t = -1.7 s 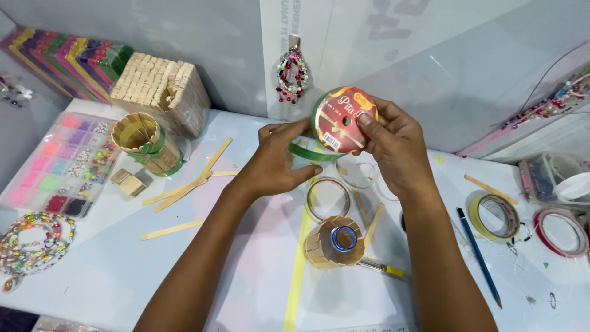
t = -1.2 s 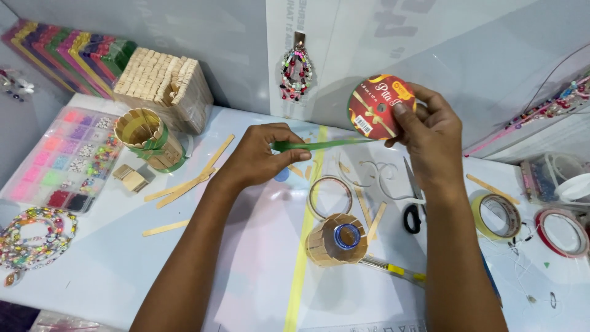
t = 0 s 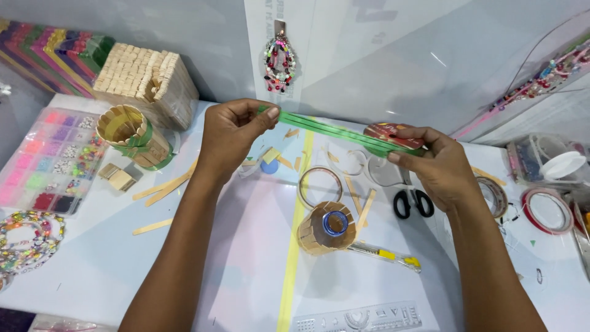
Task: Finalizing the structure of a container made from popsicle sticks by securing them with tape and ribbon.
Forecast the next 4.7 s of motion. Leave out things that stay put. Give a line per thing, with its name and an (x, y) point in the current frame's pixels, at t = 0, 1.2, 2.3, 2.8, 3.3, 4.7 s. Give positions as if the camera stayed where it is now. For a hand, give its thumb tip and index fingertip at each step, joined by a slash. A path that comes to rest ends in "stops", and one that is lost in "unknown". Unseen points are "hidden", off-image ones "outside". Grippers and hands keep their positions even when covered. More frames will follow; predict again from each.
green ribbon roll with red label: (394, 138) (409, 157) (471, 184) (466, 223) (461, 266) (414, 289)
left hand: (277, 111)/(279, 108) (291, 139)/(292, 133) (309, 184)/(303, 181) (347, 329)/outside (310, 302)/(311, 303) (275, 297)/(264, 307)
right hand: (391, 162)/(399, 137) (394, 180)/(415, 168) (493, 213)/(501, 200) unknown

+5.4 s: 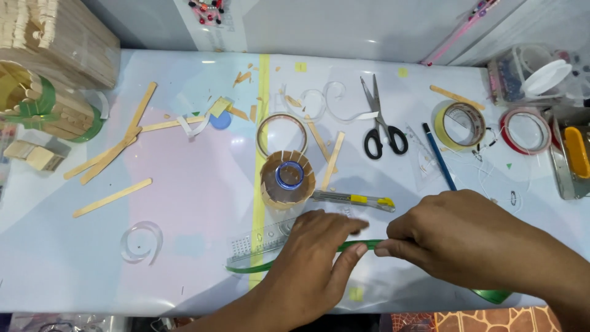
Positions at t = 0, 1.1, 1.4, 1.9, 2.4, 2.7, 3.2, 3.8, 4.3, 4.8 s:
green ribbon strip: hidden hidden hidden hidden hidden hidden hidden (190, 299) (173, 319) (277, 247)
black-handled scissors: (380, 122) (379, 125) (403, 121) (423, 175) (363, 230) (328, 264) (320, 259) (318, 258) (320, 273) (404, 119)
left hand: (360, 247)/(365, 230) (312, 243)/(318, 245) (306, 239)/(312, 236) (294, 220)/(299, 221) (293, 214)/(300, 217) (285, 218)/(292, 224) (287, 235)/(294, 244) (286, 236)/(293, 242) (273, 243)/(279, 247) (293, 245)/(296, 250)
right hand: (383, 249)/(427, 258) (372, 148)/(390, 134) (399, 143)/(407, 133) (420, 211)/(412, 191) unknown

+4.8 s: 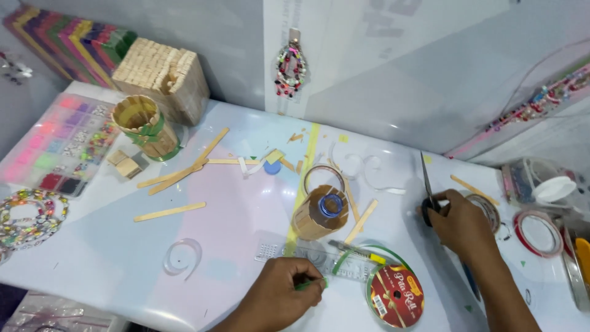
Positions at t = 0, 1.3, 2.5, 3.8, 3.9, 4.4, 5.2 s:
green ribbon roll with red label: (396, 295) (378, 282) (236, 135) (250, 136) stops
green ribbon strip: (306, 284) (224, 307) (302, 277) (362, 258) (376, 255) (409, 240) (402, 238)
popsicle stick container with blue bottle neck: (321, 213) (321, 213) (321, 213) (321, 213) (321, 213) (331, 213) (333, 199)
left hand: (321, 285)/(323, 290) (316, 273)/(317, 276) (320, 287)/(320, 280) (353, 254)/(350, 248) (349, 252)/(344, 247) (353, 240)/(346, 193) (325, 189)/(322, 171)
right hand: (422, 210)/(432, 201) (371, 303)/(376, 262) (245, 161)/(231, 115) (369, 265)/(360, 267) (382, 260)/(373, 266) (408, 221)/(399, 226) (402, 225)/(396, 223)

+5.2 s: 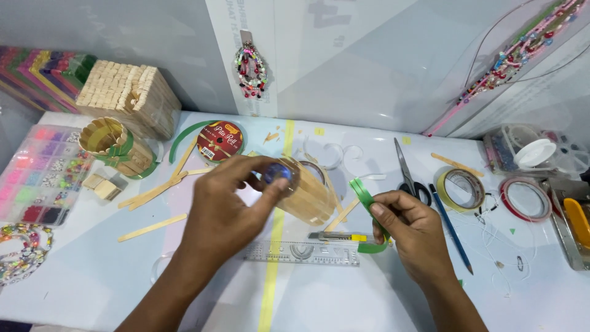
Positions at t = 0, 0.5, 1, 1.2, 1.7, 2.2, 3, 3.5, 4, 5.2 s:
green ribbon strip: (376, 221) (376, 194) (388, 200) (372, 209) (302, 231) (302, 231) (350, 204) (345, 223) (373, 218) (316, 179)
popsicle stick container with blue bottle neck: (301, 192) (289, 181) (277, 173) (269, 169) (274, 170) (257, 163) (269, 165) (291, 165) (302, 179) (311, 210)
left hand: (283, 184)/(279, 166) (238, 172)/(240, 163) (227, 172)/(222, 159) (219, 171)/(213, 158) (220, 175)/(216, 162) (204, 175)/(200, 162) (215, 176)/(226, 177) (242, 195)/(249, 186) (263, 213)/(270, 202) (301, 175)/(302, 185)
right hand: (374, 209)/(369, 207) (386, 205)/(382, 197) (374, 233)/(395, 238) (361, 267)/(376, 268) (335, 193)/(344, 196) (321, 182)/(335, 194) (341, 172)/(339, 168) (334, 193)/(341, 189) (336, 181)/(340, 182) (321, 186)/(320, 181)

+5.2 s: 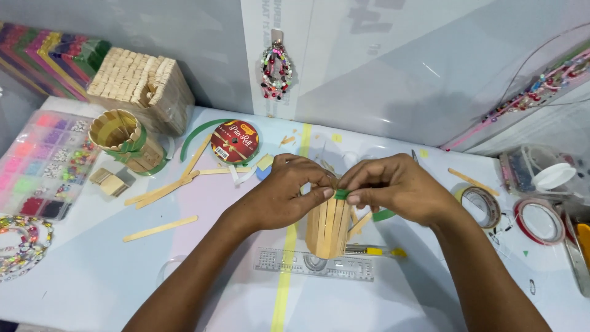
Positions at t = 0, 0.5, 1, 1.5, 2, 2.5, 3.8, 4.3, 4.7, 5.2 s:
green ribbon strip: (345, 195) (344, 210) (339, 208) (338, 206) (338, 207) (340, 204) (346, 221) (343, 225) (344, 217) (344, 213)
popsicle stick container with blue bottle neck: (328, 221) (328, 219) (328, 221) (328, 220) (328, 221) (329, 220) (326, 220) (327, 210) (321, 212) (325, 222)
left hand: (329, 188)/(328, 198) (333, 190)/(334, 198) (336, 189)/(343, 195) (332, 189)/(339, 197) (333, 189)/(340, 197) (336, 197)/(342, 195) (324, 218)/(329, 205) (326, 211)/(329, 195) (323, 211)/(326, 194) (324, 217)/(331, 202)
right hand: (349, 201)/(347, 196) (351, 215)/(357, 208) (345, 213)/(346, 204) (343, 212)/(345, 202) (343, 211)/(346, 203) (343, 211)/(345, 202) (372, 228)/(371, 230) (355, 249)/(363, 251) (364, 234)/(369, 237) (368, 205)/(367, 211)

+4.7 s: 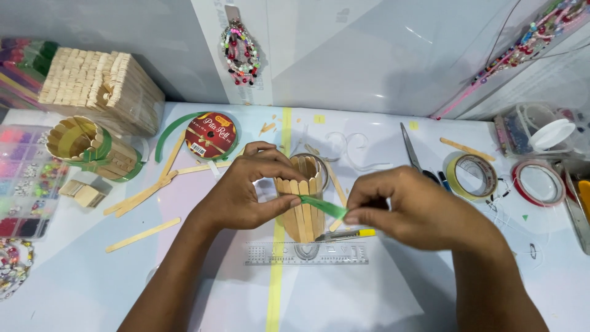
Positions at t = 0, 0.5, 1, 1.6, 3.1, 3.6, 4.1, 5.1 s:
green ribbon strip: (324, 207) (325, 202) (321, 205) (313, 216) (307, 197) (315, 189) (313, 189) (322, 182)
popsicle stick container with blue bottle neck: (301, 203) (304, 214) (306, 218) (305, 225) (307, 210) (311, 203) (311, 204) (306, 206)
left hand: (302, 202)/(304, 184) (302, 209)/(308, 192) (301, 212)/(308, 193) (296, 218)/(302, 200) (284, 208)/(291, 183) (294, 204)/(290, 197) (292, 205)/(292, 195) (306, 206)/(293, 179)
right hand: (347, 222)/(353, 225) (351, 190)/(350, 196) (342, 190)/(340, 194) (336, 195)/(337, 200) (331, 169)/(333, 170) (336, 167)/(337, 170) stops

